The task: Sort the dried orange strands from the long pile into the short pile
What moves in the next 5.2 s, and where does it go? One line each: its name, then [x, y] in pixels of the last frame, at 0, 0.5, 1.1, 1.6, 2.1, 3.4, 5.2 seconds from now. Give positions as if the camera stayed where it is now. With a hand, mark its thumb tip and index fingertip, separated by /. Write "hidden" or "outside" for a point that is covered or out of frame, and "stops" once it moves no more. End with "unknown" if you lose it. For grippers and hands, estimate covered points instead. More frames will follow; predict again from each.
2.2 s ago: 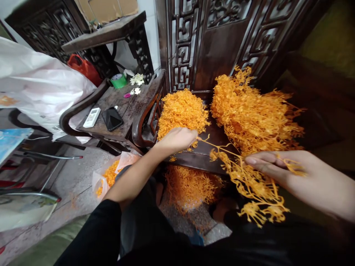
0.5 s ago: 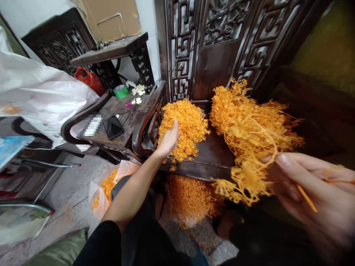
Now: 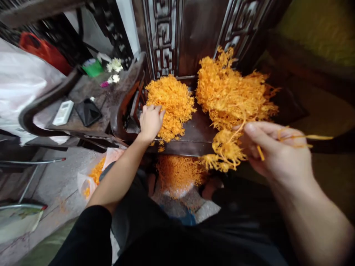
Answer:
branched orange strand sprig: [227, 148] [236, 150] [236, 146] [231, 146] [227, 146] [228, 124] [206, 118]
left hand: [165, 113]/[164, 113] [199, 159]/[197, 160] [199, 177]/[199, 170] [195, 180]/[197, 179] [169, 118]/[170, 115] [164, 97]/[162, 109] [200, 127]/[190, 132]
right hand: [243, 128]/[245, 138] [251, 121]/[248, 131] [253, 117]/[243, 128] unknown

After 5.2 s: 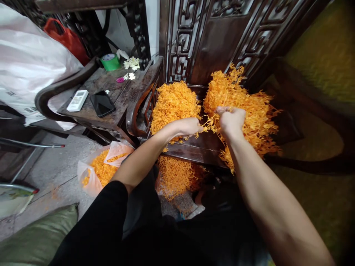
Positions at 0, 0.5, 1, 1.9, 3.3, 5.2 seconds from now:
branched orange strand sprig: [214, 123] [212, 69] [207, 101] [216, 137] [225, 147] [218, 138]
left hand: [208, 131]/[198, 133] [198, 130]/[197, 135] [174, 116]/[175, 110] [182, 112]/[184, 109] [176, 111]/[183, 111] [211, 129]/[209, 134]
right hand: [215, 107]/[217, 111] [211, 74]/[209, 81] [212, 88]/[210, 94] [215, 116]/[215, 125] [212, 128]/[217, 132] unknown

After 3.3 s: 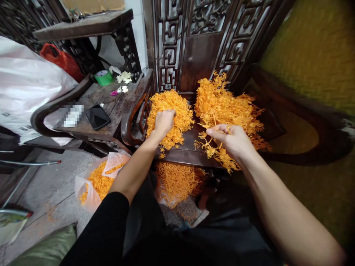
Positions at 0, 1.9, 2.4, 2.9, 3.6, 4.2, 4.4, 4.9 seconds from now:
branched orange strand sprig: [217, 149] [210, 140] [214, 152] [217, 157] [220, 145] [234, 153] [228, 155] [206, 158]
left hand: [170, 118]/[176, 118] [203, 133]/[202, 137] [174, 123]/[174, 119] [203, 126]/[196, 137] [202, 151]/[210, 145] [177, 117]/[177, 117] [172, 115]/[172, 115] [183, 120]/[187, 121]

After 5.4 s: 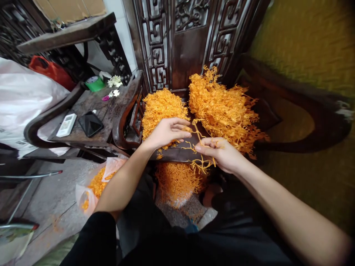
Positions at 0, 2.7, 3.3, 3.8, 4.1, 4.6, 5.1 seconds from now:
branched orange strand sprig: hidden [307, 65] [196, 134] [200, 147] [200, 145] [236, 138] [206, 153]
left hand: [192, 136]/[191, 127] [226, 111]/[211, 88] [182, 137]/[195, 124] [193, 144]/[202, 113] [184, 133]/[188, 128] [166, 119]/[166, 119] [214, 158]/[215, 141]
right hand: [194, 147]/[200, 152] [297, 70]/[320, 64] [189, 146]/[191, 142] [207, 131]/[211, 135] [202, 141]/[202, 143] [242, 132]/[243, 135] [211, 156]/[208, 159]

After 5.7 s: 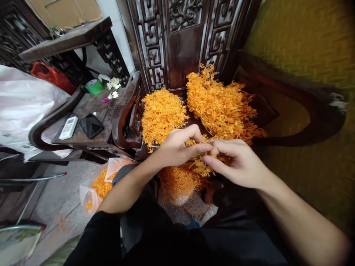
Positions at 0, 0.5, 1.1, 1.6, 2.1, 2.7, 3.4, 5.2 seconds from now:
branched orange strand sprig: [204, 159] [205, 154] [206, 160] [207, 154] [227, 141] [220, 135] [211, 146] [192, 144]
left hand: [214, 150]/[203, 147] [188, 108]/[181, 120] [215, 144]/[212, 147] [180, 113]/[178, 115] [215, 166]/[196, 165] [215, 168]/[208, 174] [166, 120]/[165, 121] [187, 138]/[186, 140]
right hand: [203, 159]/[218, 165] [205, 161]/[228, 171] [210, 156]/[235, 168] [217, 138]/[240, 154] [239, 118]/[254, 133] [242, 116]/[255, 133] [226, 130]/[218, 121] [218, 131]/[216, 118]

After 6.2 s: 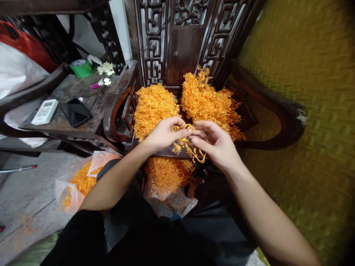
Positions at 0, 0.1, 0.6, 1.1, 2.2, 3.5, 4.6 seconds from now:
branched orange strand sprig: [189, 143] [188, 148] [212, 174] [194, 166] [188, 147] [191, 142] [189, 156]
left hand: [193, 131]/[185, 131] [196, 132]/[186, 131] [186, 158]/[187, 153] [199, 160]/[194, 154] [192, 142]/[195, 133] [180, 124]/[187, 130] [166, 106]/[169, 112]
right hand: [192, 140]/[194, 125] [187, 142]/[191, 126] [191, 153]/[188, 140] [199, 160]/[188, 142] [192, 138]/[191, 138] [197, 142]/[194, 142] [195, 153]/[196, 156]

